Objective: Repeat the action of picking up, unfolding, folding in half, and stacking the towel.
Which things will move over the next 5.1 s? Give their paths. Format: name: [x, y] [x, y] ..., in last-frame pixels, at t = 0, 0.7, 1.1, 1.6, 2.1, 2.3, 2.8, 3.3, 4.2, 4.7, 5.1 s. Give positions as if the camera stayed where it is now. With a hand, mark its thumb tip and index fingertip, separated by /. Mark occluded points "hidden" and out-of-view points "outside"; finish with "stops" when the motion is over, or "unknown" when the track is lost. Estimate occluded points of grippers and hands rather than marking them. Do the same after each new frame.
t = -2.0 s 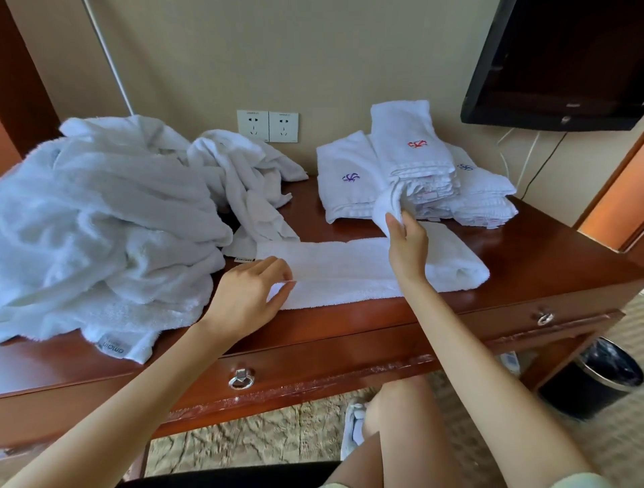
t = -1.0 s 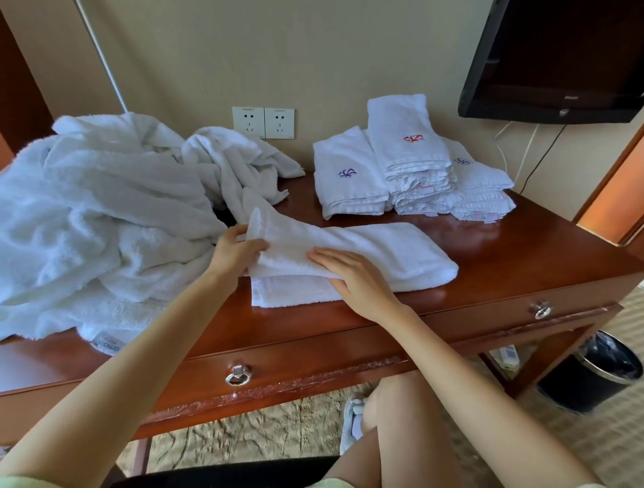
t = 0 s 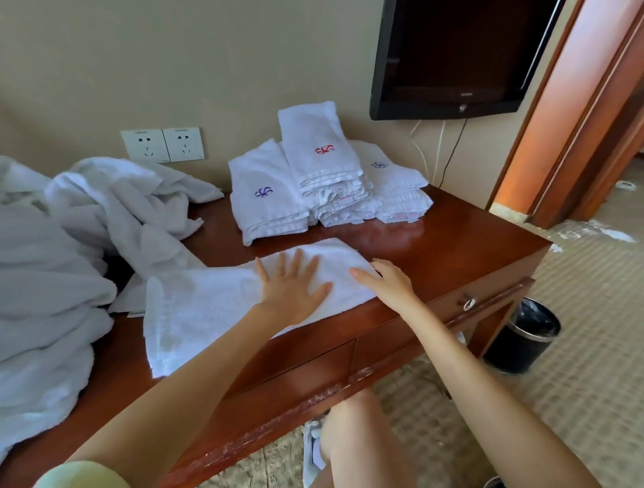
white towel with blue flower logo: [257, 300] [275, 285] [335, 227] [389, 286] [401, 268] [413, 191] [375, 149] [376, 153] [374, 159] [377, 154] [380, 159]
left hand: [330, 283]/[317, 253] [335, 248]/[338, 243] [325, 186]/[350, 190] [357, 215]/[380, 236] [398, 244]/[402, 246] [404, 163]/[412, 171] [361, 126]/[341, 121] [354, 135]/[358, 137] [365, 135]/[349, 144] [369, 143]/[357, 133] [330, 244]/[332, 210]
right hand: [353, 270]/[363, 280] [377, 225]/[362, 230] [374, 220]/[356, 231] [402, 232]/[399, 237] [424, 217]/[412, 221] [450, 156]/[425, 162] [387, 142]/[387, 144] [395, 147]/[390, 146] [370, 159]/[369, 153] [380, 164]/[380, 160] [349, 249]/[345, 235]

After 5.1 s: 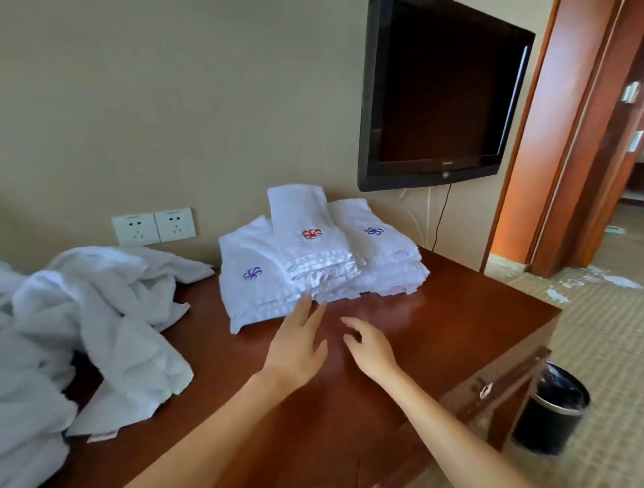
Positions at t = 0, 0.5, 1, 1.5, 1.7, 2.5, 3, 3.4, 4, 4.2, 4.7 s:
white towel with blue flower logo: [121, 347] [121, 347] [164, 317] [254, 330] [275, 322] [277, 342] [275, 387] [273, 380] [308, 355] [353, 340] [376, 338]
left hand: [324, 334]/[324, 294] [139, 420]/[133, 380] [119, 417]/[112, 370] [141, 411]/[135, 389] [202, 424]/[177, 365] [200, 407]/[184, 353] [159, 395]/[114, 368] unknown
right hand: [345, 334]/[340, 317] [187, 398]/[186, 373] [169, 373]/[153, 365] [364, 348]/[363, 326] [392, 359]/[391, 330] [241, 398]/[241, 406] [241, 402]/[233, 401] [159, 379]/[179, 358] [288, 354]/[288, 360] [364, 325]/[351, 330] [448, 287]/[416, 280]

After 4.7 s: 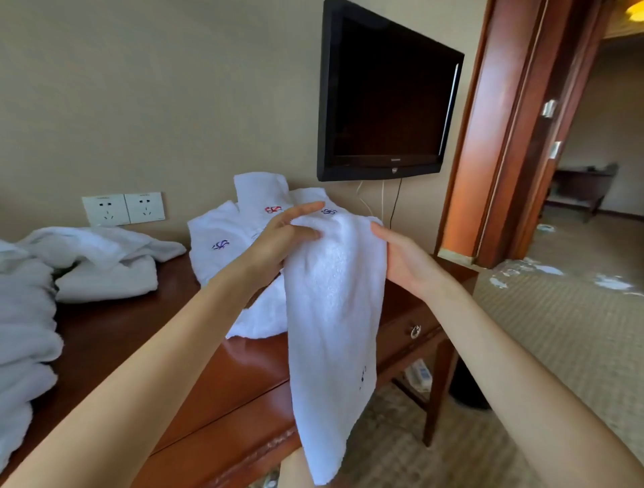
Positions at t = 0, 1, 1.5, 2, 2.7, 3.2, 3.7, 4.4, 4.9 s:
white towel with blue flower logo: [332, 302] [325, 295] [326, 299] [321, 297] [303, 293] [280, 255] [247, 252] [232, 331] [271, 304]
left hand: [322, 236]/[330, 204] [311, 218]/[283, 173] [304, 220]/[285, 196] [277, 197]/[263, 183] [247, 197]/[238, 176] [243, 296]/[244, 293] [135, 274]/[152, 258] [217, 336]/[217, 313] [231, 332]/[206, 314]
right hand: [368, 225]/[348, 224] [356, 204]/[334, 204] [349, 217]/[334, 214] [339, 205]/[342, 203] [326, 179]/[313, 182] [328, 142]/[316, 142] [293, 240]/[288, 243] [251, 298]/[275, 265] unknown

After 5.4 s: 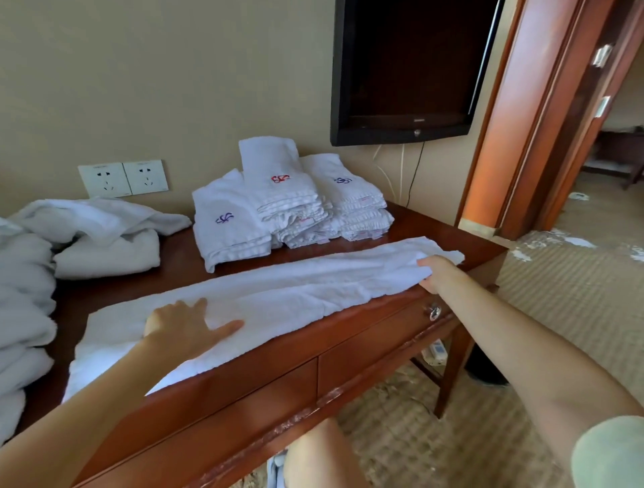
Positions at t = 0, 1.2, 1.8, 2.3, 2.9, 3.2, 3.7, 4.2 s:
white towel with blue flower logo: [282, 297] [289, 296] [278, 301] [302, 286] [258, 284] [257, 284] [266, 292] [287, 285]
right hand: [416, 264]/[417, 265] [433, 225]/[439, 221] [425, 239]/[430, 242] [247, 256]/[246, 256] [158, 270]/[172, 281] [157, 281]/[154, 278] [147, 298]/[137, 304] [128, 344]/[141, 309]

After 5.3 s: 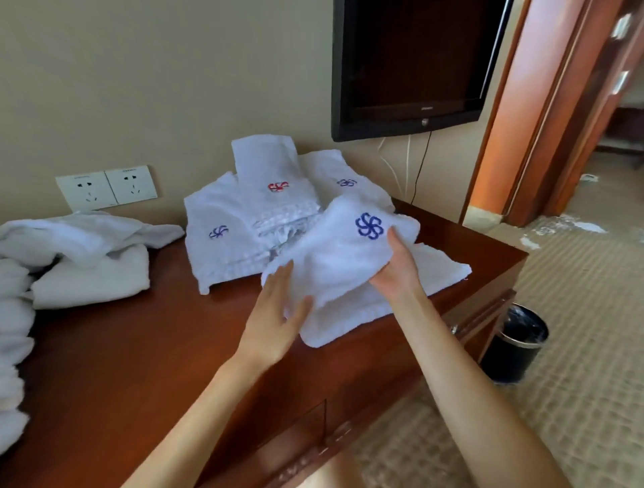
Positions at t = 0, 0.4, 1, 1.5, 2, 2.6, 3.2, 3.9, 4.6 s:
white towel with blue flower logo: [347, 267] [372, 283] [372, 283] [377, 283] [388, 241] [396, 242] [348, 167] [345, 179] [339, 186]
left hand: [314, 291]/[293, 256] [353, 319]/[345, 284] [350, 304]/[312, 276] [335, 294]/[351, 260] [358, 208]/[393, 188] [408, 305]/[409, 290] [358, 206]/[352, 203] [348, 191]/[350, 198] [350, 208]/[356, 216]
right hand: [382, 227]/[364, 223] [423, 258]/[422, 260] [363, 266]/[361, 248] [397, 263]/[410, 247] [384, 220]/[386, 200] [382, 153]/[390, 158] [337, 96]/[359, 103] [341, 145]/[339, 132] [325, 171]/[322, 165]

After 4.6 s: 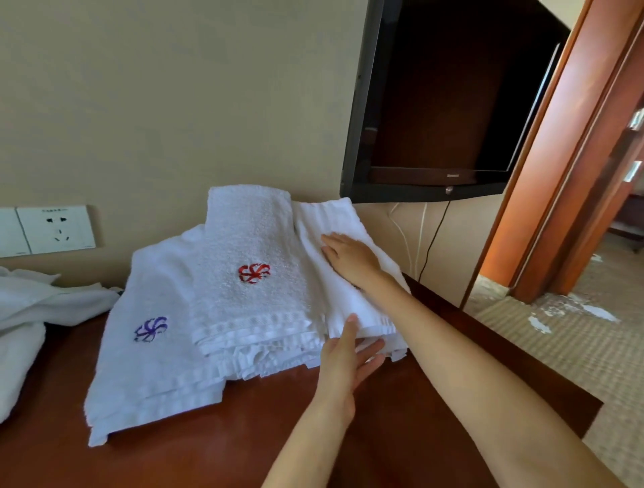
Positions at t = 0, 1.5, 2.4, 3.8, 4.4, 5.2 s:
white towel with purple-blue logo: [48, 300] [48, 300] [97, 376] [130, 413] [242, 381] [214, 390]
left hand: [359, 316]/[364, 323] outside outside outside outside outside
right hand: [327, 244]/[325, 234] outside outside outside [463, 478]/[454, 435] outside

